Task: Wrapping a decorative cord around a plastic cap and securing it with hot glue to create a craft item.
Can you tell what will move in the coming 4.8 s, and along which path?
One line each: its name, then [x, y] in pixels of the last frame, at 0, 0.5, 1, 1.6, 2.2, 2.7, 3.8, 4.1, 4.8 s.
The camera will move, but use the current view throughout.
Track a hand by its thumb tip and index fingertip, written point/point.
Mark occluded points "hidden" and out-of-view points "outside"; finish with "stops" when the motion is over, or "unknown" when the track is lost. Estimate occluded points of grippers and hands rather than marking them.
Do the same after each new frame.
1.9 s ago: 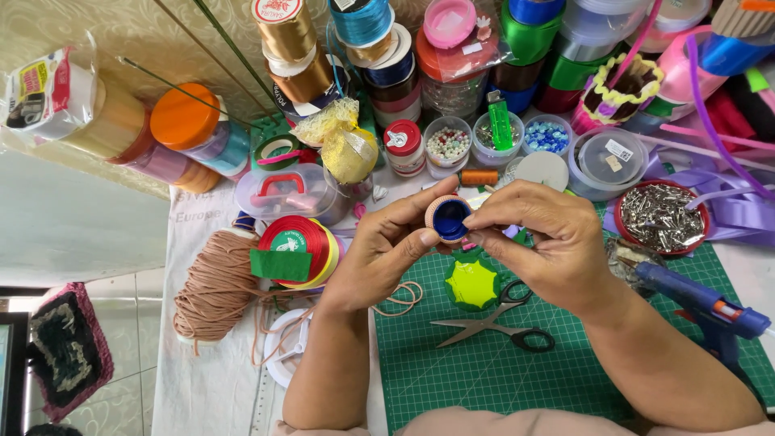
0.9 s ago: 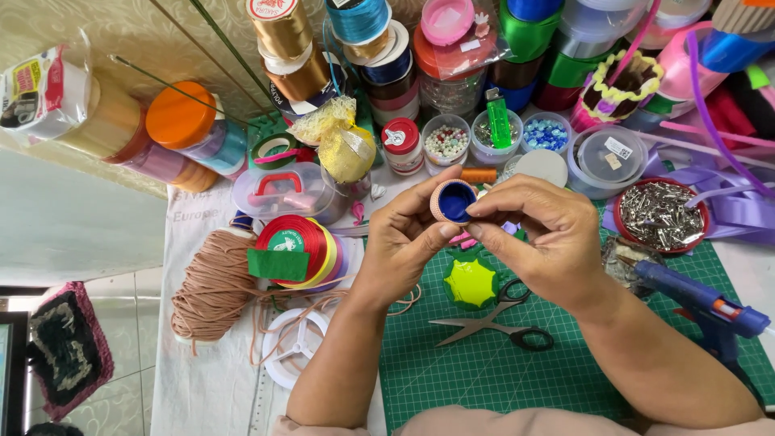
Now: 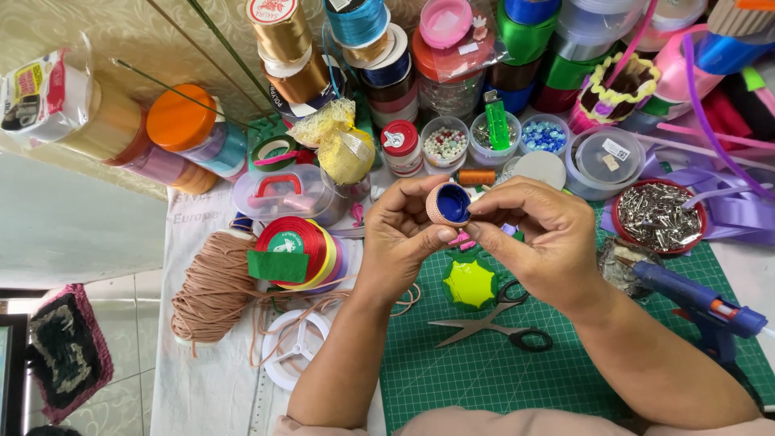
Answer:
blue plastic cap wrapped in tan cord: [449, 205] [439, 196] [489, 234] [464, 260] outside hidden hidden hidden [468, 280]
length of tan decorative cord: [409, 296] [406, 301] [353, 304] [343, 338] [257, 404] [262, 422] [366, 300] stops
left hand: [455, 228]/[441, 175] [447, 221]/[428, 172] [502, 262]/[486, 211] [485, 287]/[446, 241] outside outside [460, 286]/[464, 276] [464, 279]/[476, 264] [465, 287]/[476, 249]
right hand: [464, 226]/[470, 211] [456, 239]/[464, 230] [553, 286]/[555, 289] [513, 296]/[506, 302] [398, 242]/[395, 231] [485, 277]/[486, 272] [504, 268]/[492, 252] [505, 271]/[496, 255] [475, 285]/[475, 279]

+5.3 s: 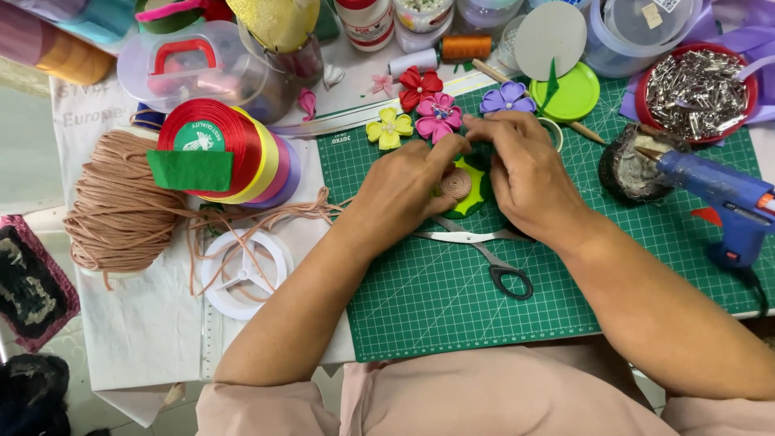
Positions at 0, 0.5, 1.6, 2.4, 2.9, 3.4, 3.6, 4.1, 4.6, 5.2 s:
blue plastic cap wrapped in tan cord: [455, 184] [454, 184] [487, 189] [481, 241] [479, 245] [466, 237] [472, 242] [480, 250] [489, 258] [487, 259]
length of tan decorative cord: [320, 210] [320, 213] [321, 224] [337, 254] [341, 248] [344, 252] [344, 252] [344, 250] stops
left hand: [450, 200]/[461, 149] [452, 200]/[465, 148] [485, 216]/[492, 133] [482, 259]/[467, 204] [481, 266]/[462, 215] [480, 261]/[450, 224] [487, 262]/[457, 225] [476, 268]/[461, 229] [492, 283]/[469, 232] [493, 282]/[475, 242]
right hand: [496, 153]/[469, 136] [499, 181]/[483, 161] [560, 211]/[558, 207] [490, 263]/[497, 266] [496, 276]/[490, 287] [500, 292]/[487, 287] [489, 302]/[477, 297] [498, 285]/[486, 283] [508, 274]/[500, 278] [518, 253]/[523, 244]

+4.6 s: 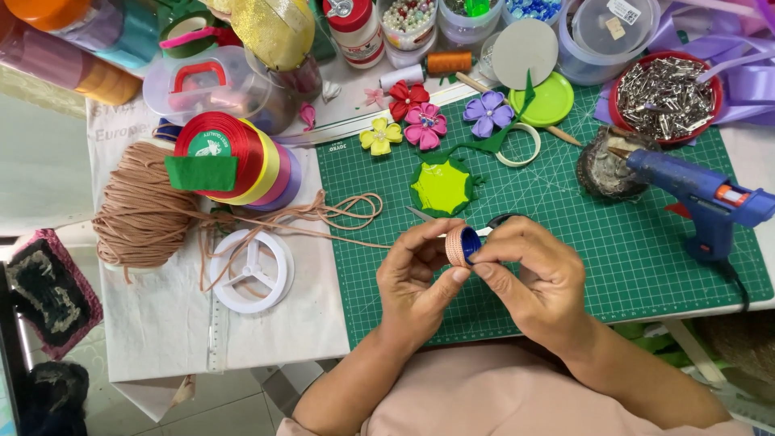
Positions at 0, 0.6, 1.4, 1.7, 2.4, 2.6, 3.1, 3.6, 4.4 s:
blue plastic cap wrapped in tan cord: [463, 246] [462, 248] [443, 234] [454, 241] [453, 235] [454, 238] stops
blue hot glue gun: [700, 189] [700, 189] [700, 189] [700, 189] [667, 242] [601, 273] [552, 269] [553, 266] [565, 263]
left hand: [467, 270]/[447, 225] [467, 268]/[452, 233] [431, 249]/[434, 215] [441, 256]/[447, 218] [446, 254]/[444, 214] [450, 258]/[445, 217] stops
right hand: [477, 258]/[470, 262] [489, 241]/[494, 233] [641, 268]/[648, 279] [709, 246]/[755, 246] [668, 268]/[648, 250] [594, 294]/[578, 277] [554, 298]/[544, 291] [553, 293]/[546, 297] [559, 288]/[555, 288]

